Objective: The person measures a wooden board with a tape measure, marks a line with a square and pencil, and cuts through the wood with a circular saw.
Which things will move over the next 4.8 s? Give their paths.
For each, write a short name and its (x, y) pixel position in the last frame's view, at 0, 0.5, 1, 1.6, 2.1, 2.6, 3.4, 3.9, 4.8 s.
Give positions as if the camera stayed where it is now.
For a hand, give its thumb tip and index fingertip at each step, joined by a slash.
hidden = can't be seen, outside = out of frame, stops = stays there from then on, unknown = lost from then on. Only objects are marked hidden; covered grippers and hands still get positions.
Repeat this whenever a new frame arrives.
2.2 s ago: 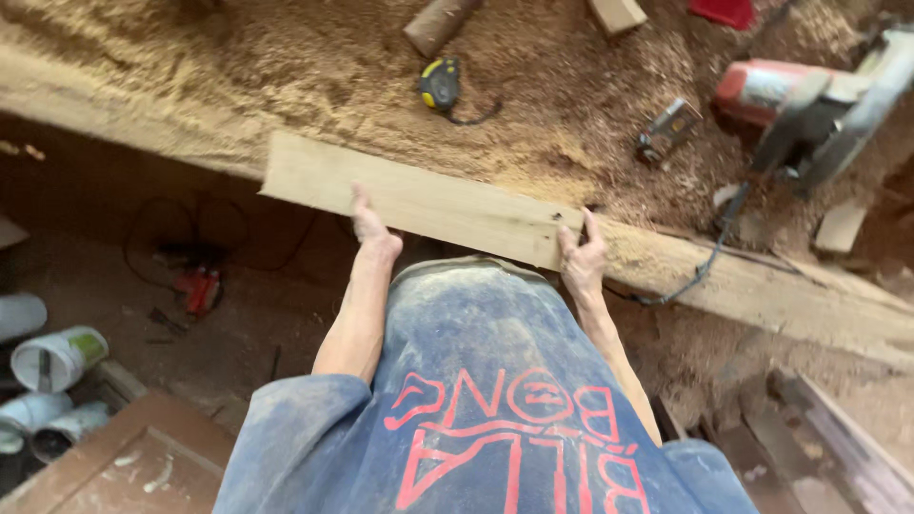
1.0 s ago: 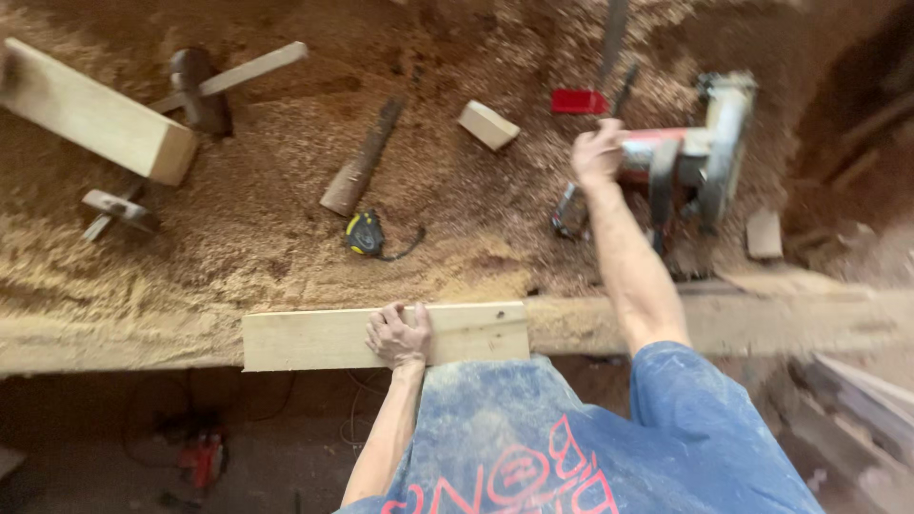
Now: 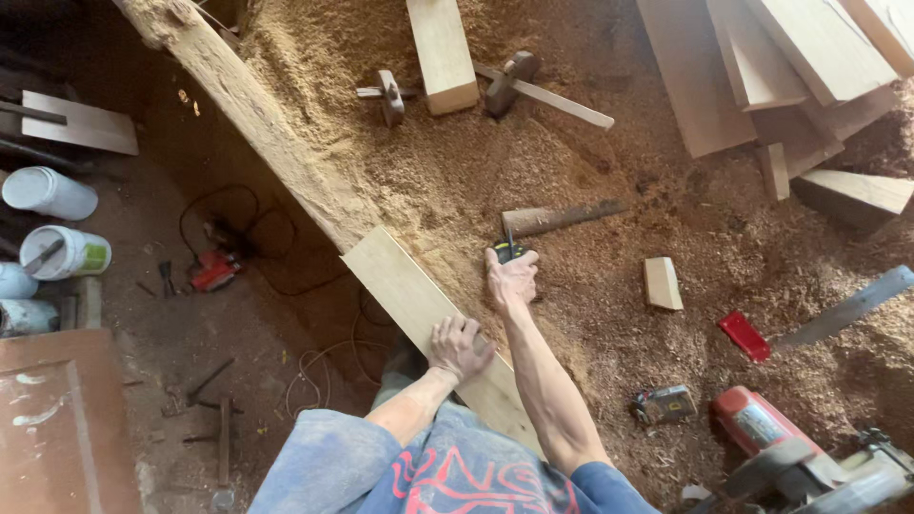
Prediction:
pale wooden board with a knot: (446, 337) (446, 339) (454, 308) stops
yellow and black tape measure: (507, 254) (544, 293) (463, 377) (526, 422) (559, 437) (558, 438) (554, 430) (548, 437) (546, 436)
dark pencil: (510, 240) (503, 299) (495, 366) (554, 418) (581, 435) (571, 434) (550, 409) (583, 435) (547, 468)
left hand: (494, 344)/(476, 330) (498, 352)/(486, 336) (452, 358)/(458, 353) (382, 253)/(381, 252) (377, 212)/(375, 212) (398, 247)/(394, 237) (522, 383)/(517, 378) (523, 385)/(522, 378) (522, 391)/(523, 375)
right hand: (486, 253)/(526, 258) (553, 288)/(534, 273) (438, 388)/(451, 358) (515, 417)/(530, 421) (551, 436)/(563, 443) (548, 430)/(563, 439) (545, 414)/(559, 411) (564, 430)/(585, 421) (551, 438)/(557, 447)

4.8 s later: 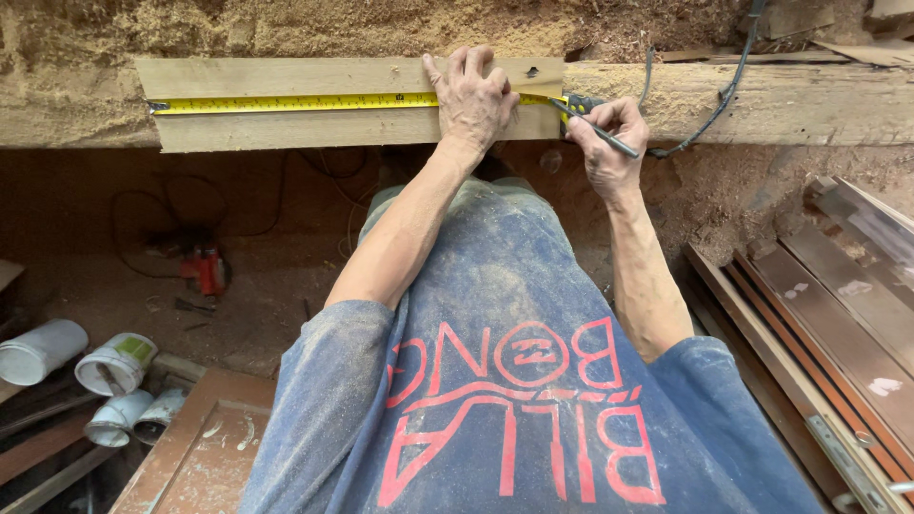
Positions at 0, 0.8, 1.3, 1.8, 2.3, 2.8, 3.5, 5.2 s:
pale wooden board with a knot: (354, 103) (354, 103) (354, 103) (354, 103) (354, 103) (354, 103) (386, 121) (430, 96)
yellow and black tape measure: (576, 113) (581, 109) (584, 107) (573, 119) (543, 116) (510, 79) outside outside
dark pencil: (597, 130) (591, 126) (592, 126) (589, 118) (569, 93) (527, 49) hidden hidden
left hand: (514, 102)/(501, 86) (512, 101)/(499, 87) (514, 102)/(501, 90) (506, 103)/(492, 83) (456, 97)/(437, 83) (400, 75)/(383, 75) (423, 118)/(390, 87) (479, 138)/(476, 75)
right hand: (583, 113)/(596, 114) (564, 112)/(565, 109) (565, 113)/(567, 109) (559, 122)/(584, 94) (536, 117)/(548, 74) (499, 91)/(508, 35) outside unknown

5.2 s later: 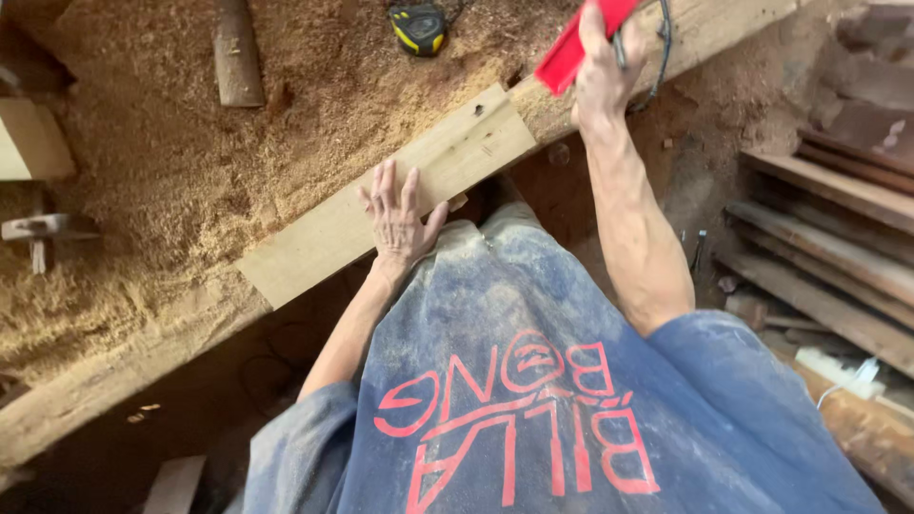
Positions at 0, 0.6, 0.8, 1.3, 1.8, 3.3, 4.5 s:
pale wooden board with a knot: (387, 198) (382, 193) (380, 190) (367, 194) (369, 196) (365, 199) (362, 197)
dark pencil: hidden (514, 198) (508, 192) (514, 185) (522, 187) (538, 181) (494, 112)
try square with red handle: hidden (468, 110) (465, 107) (452, 106) (455, 113) (448, 111) (444, 107)
left hand: (445, 203)/(411, 162) (468, 228)/(476, 161) (458, 224)/(476, 161) (458, 221)/(474, 162) stops

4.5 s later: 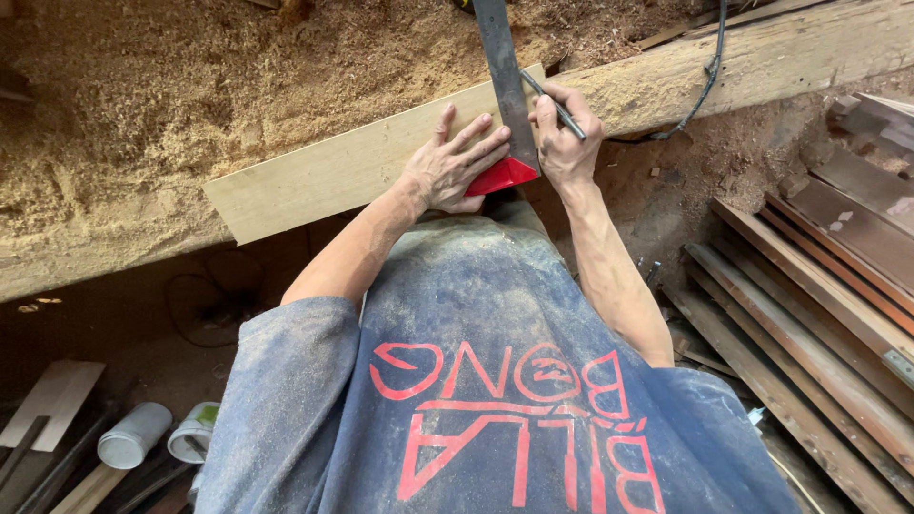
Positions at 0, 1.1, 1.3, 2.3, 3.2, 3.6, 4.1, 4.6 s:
pale wooden board with a knot: (383, 154) (386, 154) (386, 155) (411, 129) stops
dark pencil: (554, 106) (563, 141) (571, 176) (625, 224) (546, 95) stops
try square with red handle: (507, 86) (501, 83) (499, 79) (474, 86) (481, 99) (480, 96) stops
left hand: (481, 203)/(505, 145) (477, 202)/(501, 142) (475, 202)/(500, 142) (424, 46)/(424, 33) (460, 33)/(457, 18) (458, 31)/(457, 16) (455, 30)/(454, 12) (457, 30)/(454, 8)
right hand: (547, 99)/(545, 92) (555, 132)/(550, 130) (569, 156)/(567, 173) (604, 195)/(595, 220) (525, 95)/(530, 93) stops

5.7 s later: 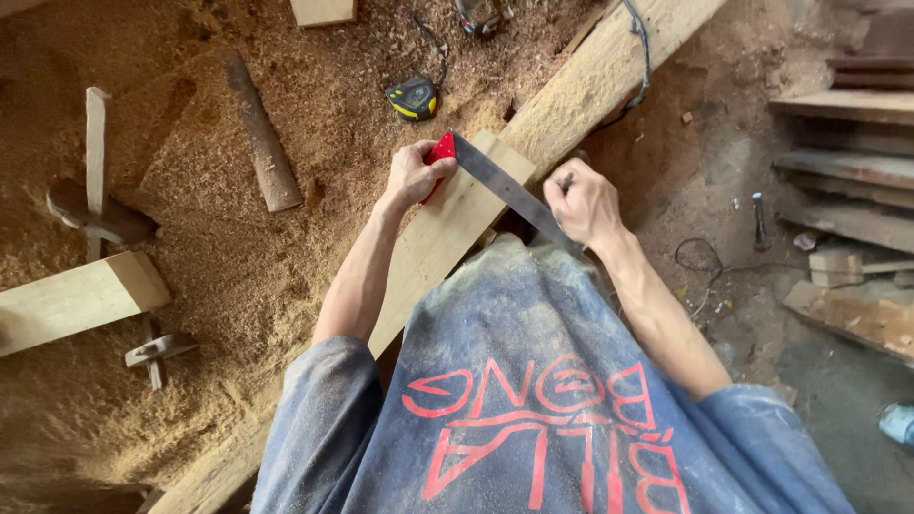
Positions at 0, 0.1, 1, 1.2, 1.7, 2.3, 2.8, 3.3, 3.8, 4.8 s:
pale wooden board with a knot: (433, 243) (433, 243) (378, 315) (379, 333) (380, 346) (365, 307) (377, 256) (419, 195) (425, 201) (400, 228)
try square with red handle: (500, 184) (502, 181) (344, 112) (344, 112) (344, 112) (344, 112) (344, 112) (344, 112) (344, 112) hidden
red and silver circular saw: hidden hidden outside outside outside outside outside (749, 64) (712, 128) (566, 198)
left hand: (454, 163)/(445, 150) (452, 162)/(444, 150) (420, 249)/(396, 245) (416, 266)/(391, 262) (414, 273)/(391, 269) (414, 246)/(393, 240) (418, 219)/(393, 210) (470, 213)/(420, 169) (467, 227)/(430, 175) (473, 202)/(420, 175)
right hand: (551, 180)/(554, 188) (554, 184)/(565, 195) (410, 69)/(414, 32) outside outside outside (737, 43)/(758, 14) (719, 128)/(742, 114) (704, 170)/(721, 159) (618, 206)/(605, 193)

